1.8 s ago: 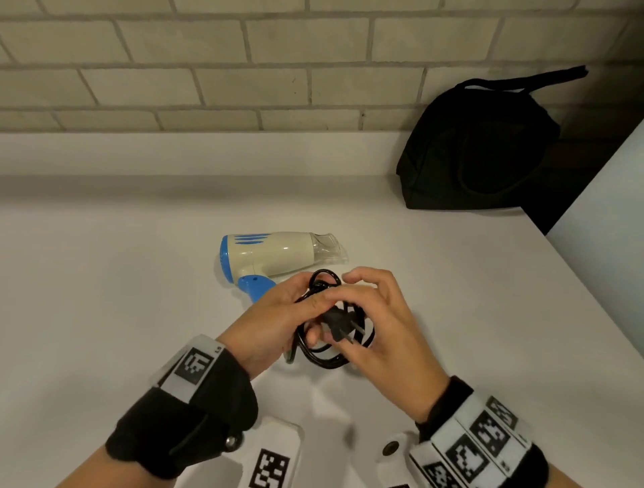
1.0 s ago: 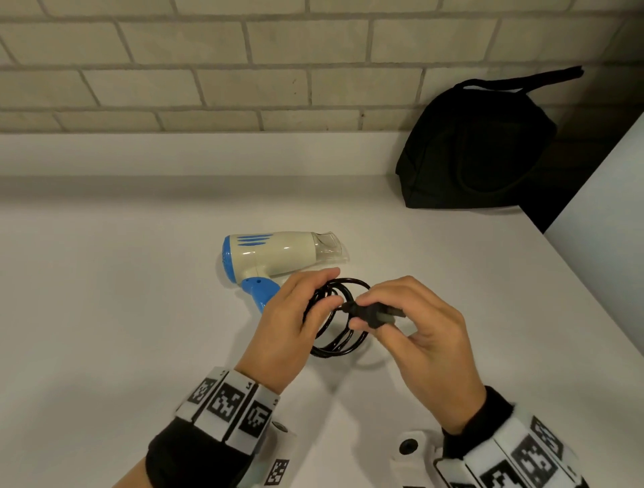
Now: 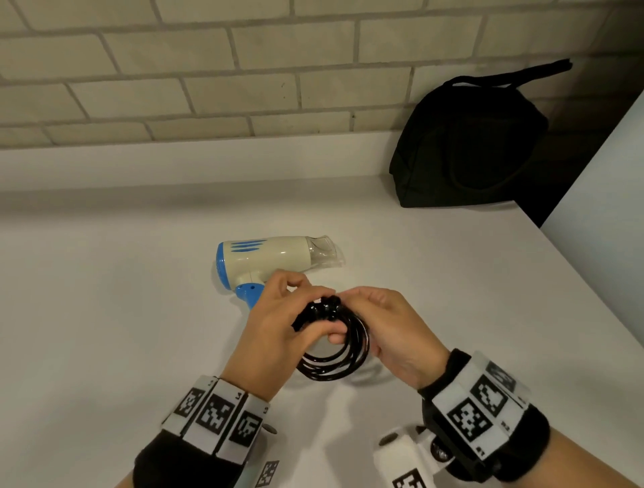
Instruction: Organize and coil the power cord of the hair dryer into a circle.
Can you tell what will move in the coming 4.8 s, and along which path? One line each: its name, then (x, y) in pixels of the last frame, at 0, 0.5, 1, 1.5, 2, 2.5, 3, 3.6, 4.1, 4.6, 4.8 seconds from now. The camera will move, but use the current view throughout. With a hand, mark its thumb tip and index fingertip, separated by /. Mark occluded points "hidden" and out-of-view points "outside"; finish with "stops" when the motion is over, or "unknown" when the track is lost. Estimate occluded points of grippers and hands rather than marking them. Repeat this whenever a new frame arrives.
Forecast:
black power cord with plug: (332, 340) (317, 329) (313, 331) (332, 336) (322, 338) (336, 357) (349, 335) (326, 336) (327, 334) (323, 335) (320, 332)
left hand: (345, 323)/(343, 289) (317, 301)/(319, 288) (318, 294)/(309, 276) (330, 285)/(328, 286) (331, 283)/(339, 287) (355, 319)/(365, 300) (370, 309)/(364, 286) (350, 310)/(349, 284) (340, 298)/(329, 281) (334, 274)/(341, 305) (313, 264)/(337, 282)
right hand: (332, 292)/(318, 305) (319, 327)/(322, 298) (315, 340)/(314, 316) (339, 325)/(324, 308) (326, 330)/(312, 322) (344, 312)/(350, 294) (349, 234)/(346, 250) (339, 283)/(324, 303) (333, 327)/(329, 311) (309, 333)/(312, 317) (328, 318)/(315, 304)

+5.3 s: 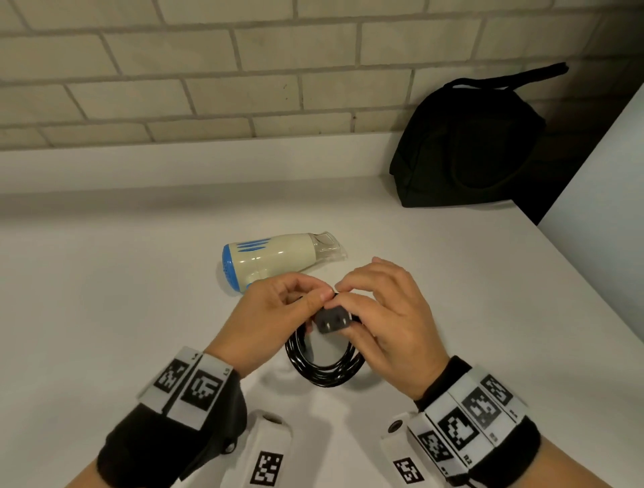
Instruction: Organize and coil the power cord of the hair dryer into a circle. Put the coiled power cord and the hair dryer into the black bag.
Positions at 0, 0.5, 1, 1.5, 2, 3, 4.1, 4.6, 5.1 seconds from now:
black power cord with plug: (325, 344) (323, 314) (299, 299) (289, 311) (285, 313) (266, 321) (313, 363) stops
black zippered bag with handles: (465, 146) (465, 146) (465, 146) (465, 146) (465, 146) (465, 146) (465, 146) (454, 194) (444, 241)
left hand: (329, 291)/(338, 291) (336, 294)/(337, 270) (287, 279)/(312, 289) (258, 266)/(278, 263) (301, 307)/(294, 296) (273, 320)/(280, 339) (281, 318)/(269, 298) unknown
right hand: (335, 305)/(329, 293) (350, 270)/(344, 272) (336, 270)/(344, 272) (324, 278)/(322, 282) (331, 271)/(313, 308) (290, 282)/(284, 320) (383, 268)/(380, 244) unknown

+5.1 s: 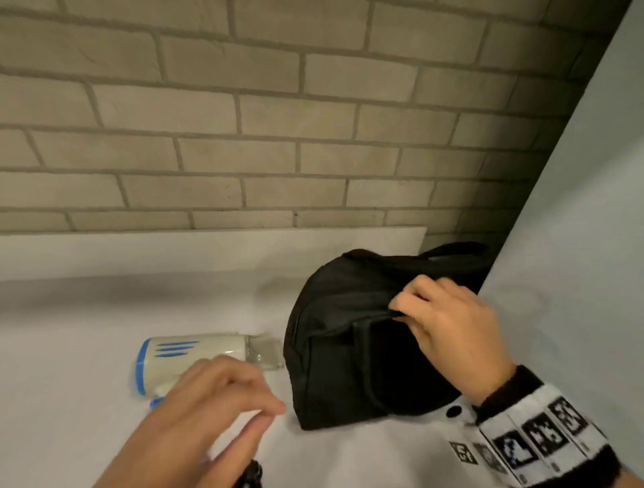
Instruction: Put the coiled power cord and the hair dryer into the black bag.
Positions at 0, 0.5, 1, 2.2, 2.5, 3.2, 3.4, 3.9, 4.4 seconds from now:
black zippered bag with handles: (382, 354) (381, 412) (368, 414) (354, 415) (356, 411) (376, 407) (391, 404) (374, 397) (363, 404)

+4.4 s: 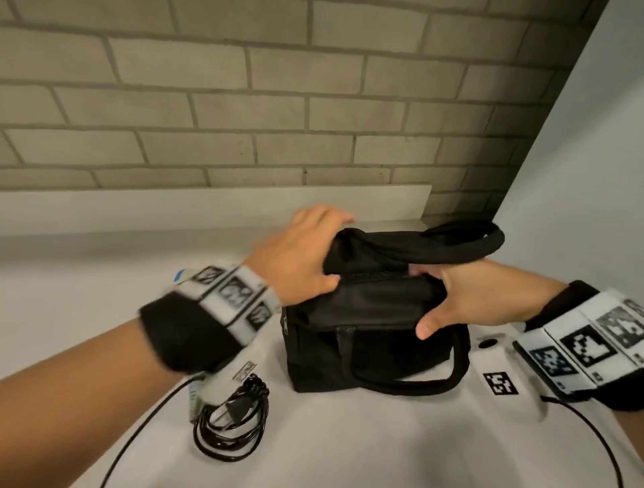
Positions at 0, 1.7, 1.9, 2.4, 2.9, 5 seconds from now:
cream and blue hair dryer: (187, 276) (187, 276) (187, 276) (199, 299) (197, 302) outside
black power cord with plug: (231, 419) (231, 419) (238, 423) (214, 408) (168, 373) (586, 216)
black zippered bag with handles: (370, 314) (364, 310) (364, 310) (364, 310) (364, 310) (396, 299)
left hand: (340, 275)/(355, 222) (251, 370)/(249, 339) (243, 419)/(248, 377) (211, 332)/(183, 328) (189, 351)/(201, 349) (367, 235)/(372, 191)
right hand: (405, 334)/(393, 291) outside/(286, 454) (254, 422)/(264, 360) (204, 399)/(217, 371) (153, 358)/(167, 333) (588, 246)/(554, 160)

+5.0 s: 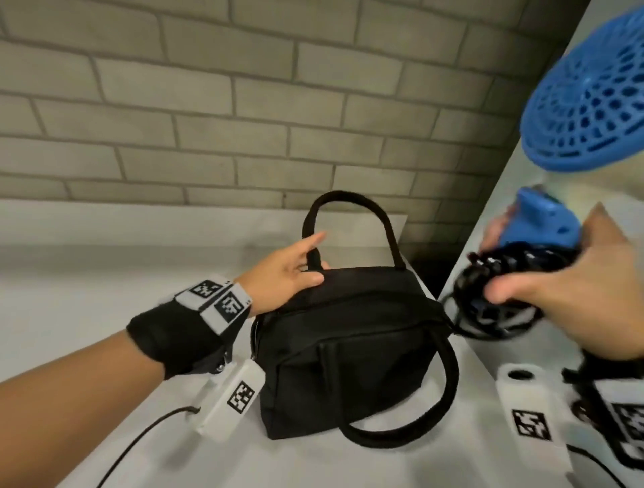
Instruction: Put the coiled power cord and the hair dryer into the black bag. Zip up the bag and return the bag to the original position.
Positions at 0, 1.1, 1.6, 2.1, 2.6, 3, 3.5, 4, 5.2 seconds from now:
cream and blue hair dryer: (594, 166) (285, 355) (278, 335) (229, 330) (229, 330) (229, 330) hidden hidden hidden
black zippered bag with handles: (347, 347) (305, 383) (289, 381) (268, 396) (263, 392) (273, 378) (272, 377) (277, 374) (260, 397)
left hand: (321, 279)/(329, 234) (286, 275)/(303, 245) (226, 424)/(261, 429) (190, 431)/(216, 395) (190, 333)/(217, 298) (241, 285)/(228, 278) (207, 301)/(210, 303) (184, 386)/(184, 395) (217, 305)/(209, 329)
right hand: (503, 327)/(488, 224) (342, 396)/(316, 369) (324, 398)/(301, 368) (283, 361)/(279, 383) (366, 371)/(355, 366) (337, 358)/(323, 357) (360, 332)/(334, 319) (355, 343)/(323, 310) (217, 335)/(227, 305)

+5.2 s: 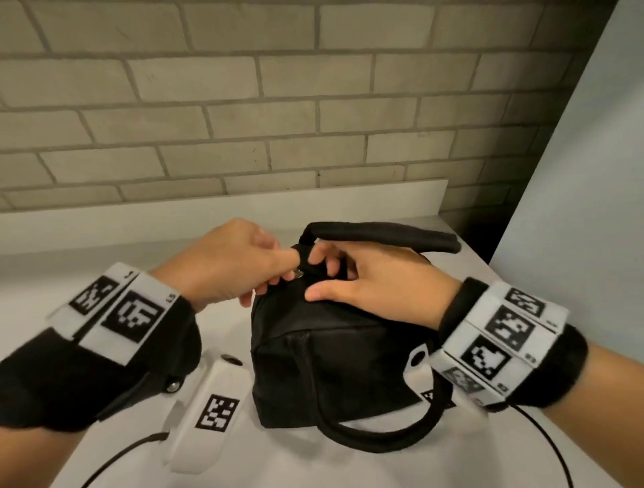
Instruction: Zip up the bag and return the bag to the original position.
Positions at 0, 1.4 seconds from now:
left hand: (297, 260)/(294, 281) (271, 296)/(278, 293)
right hand: (302, 286)/(304, 261) (370, 263)/(384, 282)

